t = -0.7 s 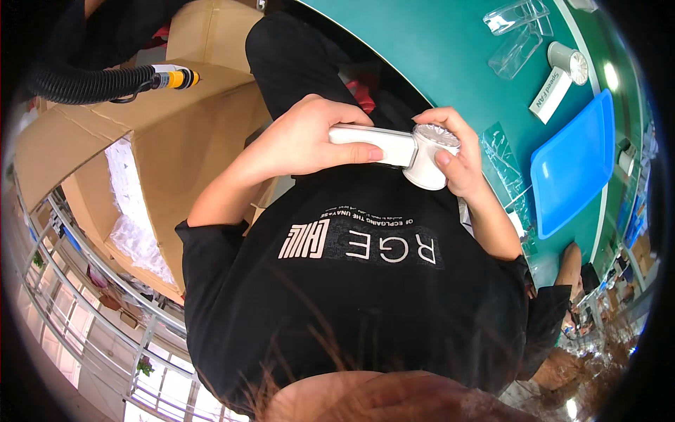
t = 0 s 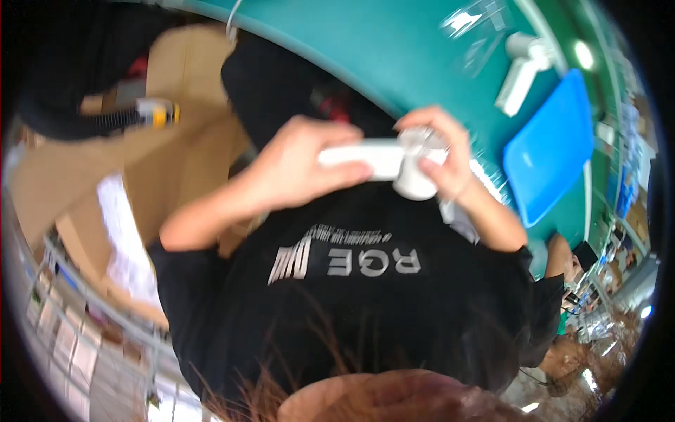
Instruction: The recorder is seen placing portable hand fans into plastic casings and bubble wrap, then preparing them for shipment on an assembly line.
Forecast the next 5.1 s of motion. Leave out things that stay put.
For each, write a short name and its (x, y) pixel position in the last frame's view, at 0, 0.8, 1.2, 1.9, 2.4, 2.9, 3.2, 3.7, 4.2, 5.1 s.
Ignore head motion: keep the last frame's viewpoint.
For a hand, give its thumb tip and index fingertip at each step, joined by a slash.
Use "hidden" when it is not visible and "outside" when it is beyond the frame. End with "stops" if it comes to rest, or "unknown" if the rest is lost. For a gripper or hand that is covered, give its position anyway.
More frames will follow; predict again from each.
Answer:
white handheld fan: (388, 160) outside outside stops
white handheld fan: hidden hidden outside (602, 44) (406, 127) (338, 135) (328, 125) (294, 103) (216, 107) (237, 104)
clear plastic casing: hidden (458, 12) (336, 55) (204, 118) (202, 113) (209, 126) (200, 117) (204, 106) (268, 138) (230, 131)
left hand: (367, 171)/(357, 152) (465, 28)/outside (342, 58)/(336, 34) (180, 107)/(188, 98) (213, 87)/(195, 93) (190, 115)/(190, 89) (213, 100)/(192, 90) (221, 88)/(203, 90) (266, 124)/(262, 122) (237, 126)/(232, 117)
right hand: (421, 165)/(405, 124) outside/(555, 9) unknown

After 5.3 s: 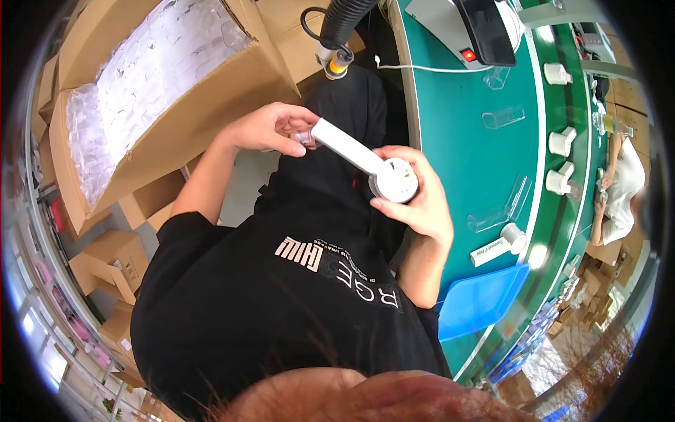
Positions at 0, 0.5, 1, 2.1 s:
white handheld fan: (369, 162) (386, 202) (430, 232) (438, 250)
clear plastic casing: (303, 137) (368, 195) (437, 230) (443, 239)
left hand: (301, 151)/(322, 123) (381, 143)/(404, 124) (436, 237)/(458, 187) (425, 259)/(474, 218)
right hand: (374, 205)/(385, 154) (410, 234)/(407, 178) (411, 255)/(443, 216) (420, 271)/(434, 280)

